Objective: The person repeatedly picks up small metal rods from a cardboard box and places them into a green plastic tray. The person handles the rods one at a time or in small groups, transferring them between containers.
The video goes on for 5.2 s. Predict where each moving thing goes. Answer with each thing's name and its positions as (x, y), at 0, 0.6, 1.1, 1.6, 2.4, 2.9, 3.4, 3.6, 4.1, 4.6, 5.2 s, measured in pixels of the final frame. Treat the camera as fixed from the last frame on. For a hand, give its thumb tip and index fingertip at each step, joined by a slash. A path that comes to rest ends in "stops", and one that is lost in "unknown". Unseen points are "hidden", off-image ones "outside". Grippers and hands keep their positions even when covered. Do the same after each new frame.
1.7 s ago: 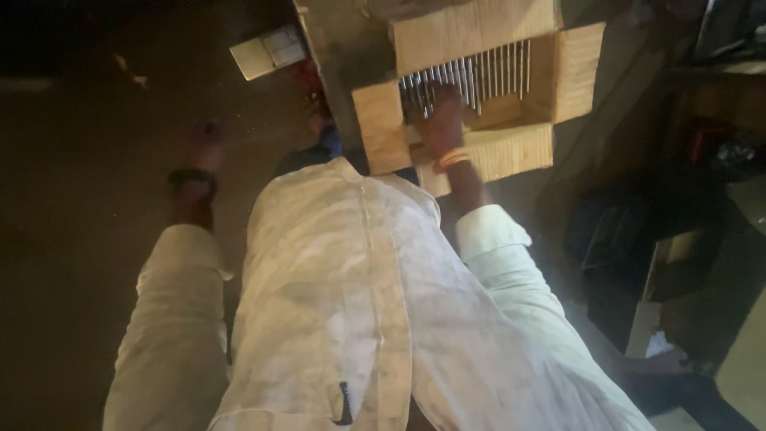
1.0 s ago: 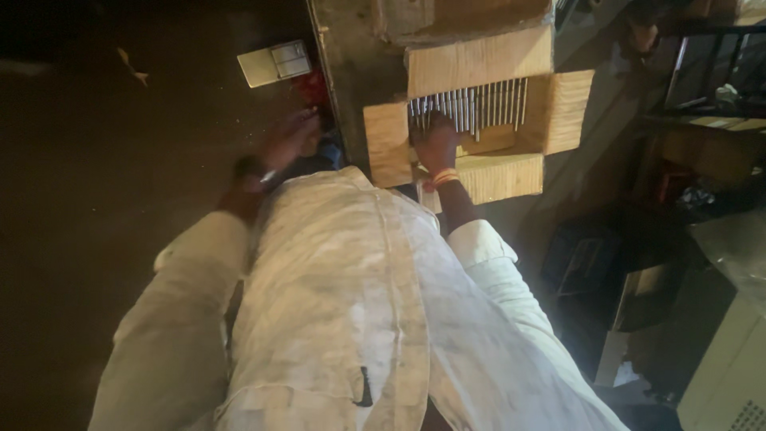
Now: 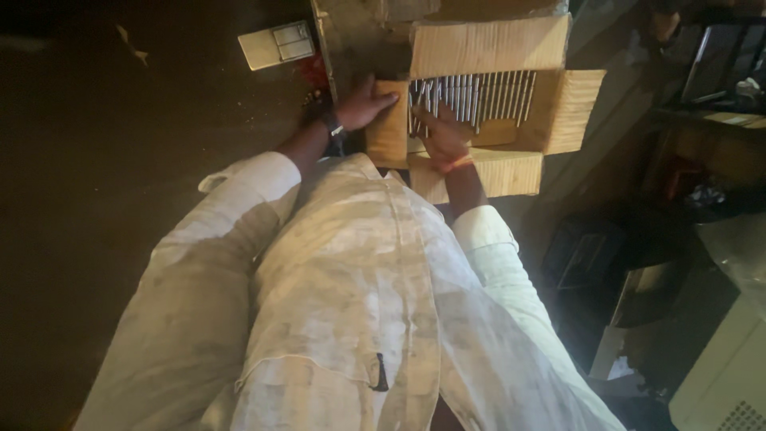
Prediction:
bunch of metal rods: (427, 105) (450, 101) (474, 64) (480, 66) outside outside outside outside outside hidden hidden
bunch of metal rods: hidden hidden hidden hidden (393, 6) (342, 17) (362, 8) (357, 17) outside outside outside
left hand: (396, 97)/(372, 80) (417, 75)/(417, 59) outside unknown
right hand: (420, 112)/(419, 104) (435, 99)/(432, 94) (456, 63)/(459, 59) (465, 61)/(466, 55) (443, 1)/outside outside outside outside outside outside outside

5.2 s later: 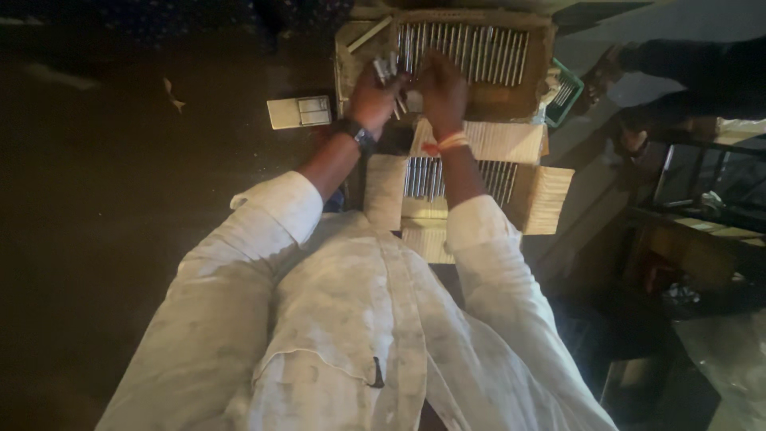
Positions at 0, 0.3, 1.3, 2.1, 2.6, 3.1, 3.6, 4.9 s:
bunch of metal rods: (390, 81) (409, 65) (386, 76) (407, 75) (390, 77) (371, 112) (486, 68) hidden
left hand: (403, 76)/(396, 61) (424, 72)/(416, 59) (405, 64)/(400, 54) (416, 75)/(411, 60) (403, 87)/(400, 71) (362, 103)/(371, 92) (459, 84)/(462, 93) (429, 130)/(423, 109)
right hand: (425, 77)/(424, 57) (436, 85)/(431, 83) (419, 75)/(415, 61) (445, 86)/(451, 65) (447, 69)/(451, 50) (472, 46)/(454, 41) (472, 81)/(472, 67) (470, 152)/(502, 147)

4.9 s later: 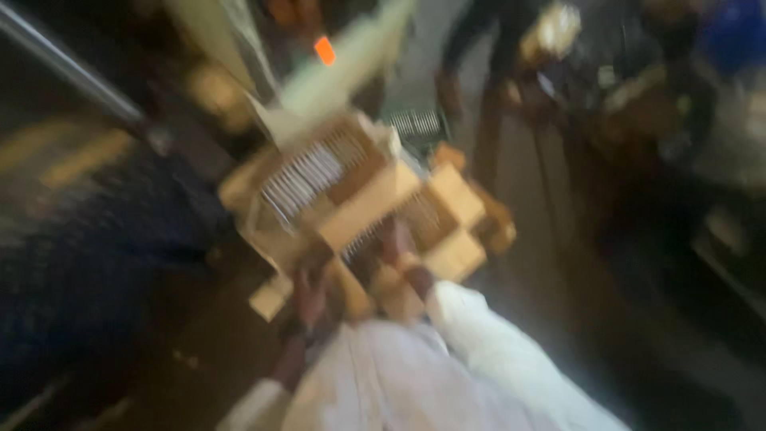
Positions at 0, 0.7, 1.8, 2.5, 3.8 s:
bunch of metal rods: hidden hidden (370, 269) (372, 271) (393, 263)
left hand: (326, 270)/(313, 259) (367, 280)/(350, 259) (373, 283)/(347, 258) (374, 282)/(360, 264) (384, 264)/(385, 253)
right hand: (375, 246)/(391, 223) (360, 274)/(376, 248) (369, 287)/(363, 279) (371, 287)/(366, 279) (392, 277)/(390, 280)

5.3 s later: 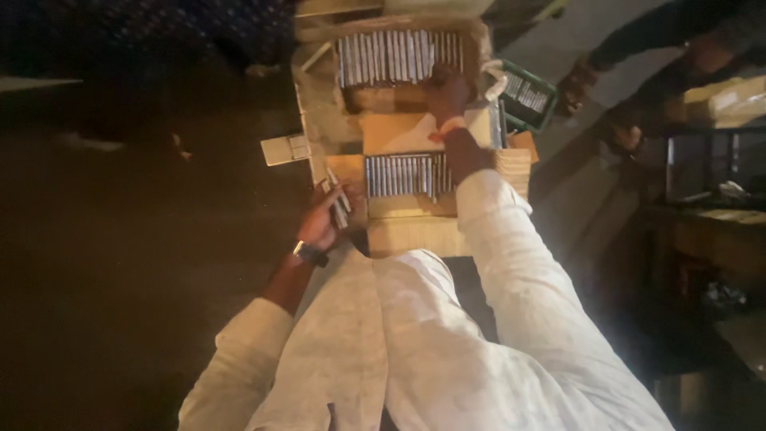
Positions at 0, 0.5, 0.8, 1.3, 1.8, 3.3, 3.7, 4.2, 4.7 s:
open cardboard box: (429, 184) (429, 184) (429, 184) (429, 184) (429, 184) (429, 184) (394, 191) (382, 199) (419, 172)
bunch of metal rods: (336, 199) (324, 182) (382, 139) (352, 151) (382, 138) hidden hidden hidden hidden
bunch of metal rods: hidden hidden hidden hidden hidden hidden hidden (411, 189) (398, 208)
left hand: (337, 188)/(340, 181) (331, 177)/(330, 164) (391, 142)/(386, 125) (360, 140)/(363, 127) (394, 125)/(394, 112) (367, 197)/(359, 185) (407, 194)/(388, 171) (415, 192)/(396, 183) (408, 192)/(408, 197)
right hand: (427, 81)/(431, 73) (395, 106)/(396, 94) (412, 127)/(412, 120) (419, 95)/(420, 75) (431, 81)/(439, 59) (423, 96)/(423, 85) (416, 205)/(435, 181) (413, 207)/(423, 186) (398, 209)/(403, 191)

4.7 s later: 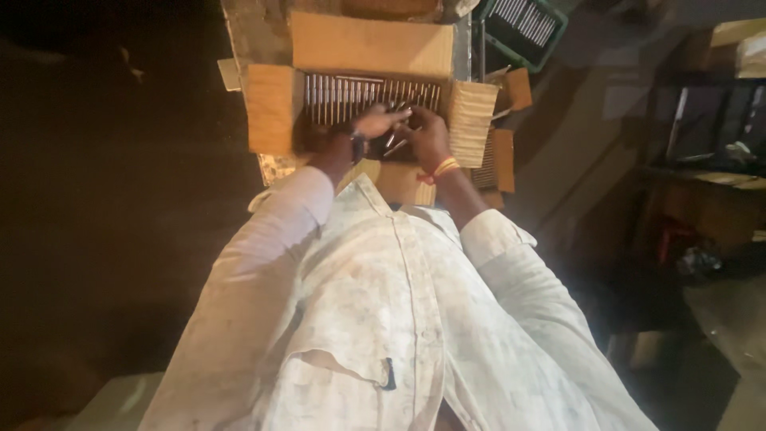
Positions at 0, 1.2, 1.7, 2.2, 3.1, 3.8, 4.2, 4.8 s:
bunch of metal rods: (397, 129) (356, 88) (369, 81) (370, 83) (369, 52) (322, 29) (312, 17) outside
left hand: (409, 112)/(408, 119) (359, 64)/(366, 78) (374, 58)/(378, 78) (374, 61)/(379, 78) (376, 31)/(378, 49) (334, 3)/(334, 25) outside outside
right hand: (398, 127)/(406, 107) outside outside outside outside outside outside outside

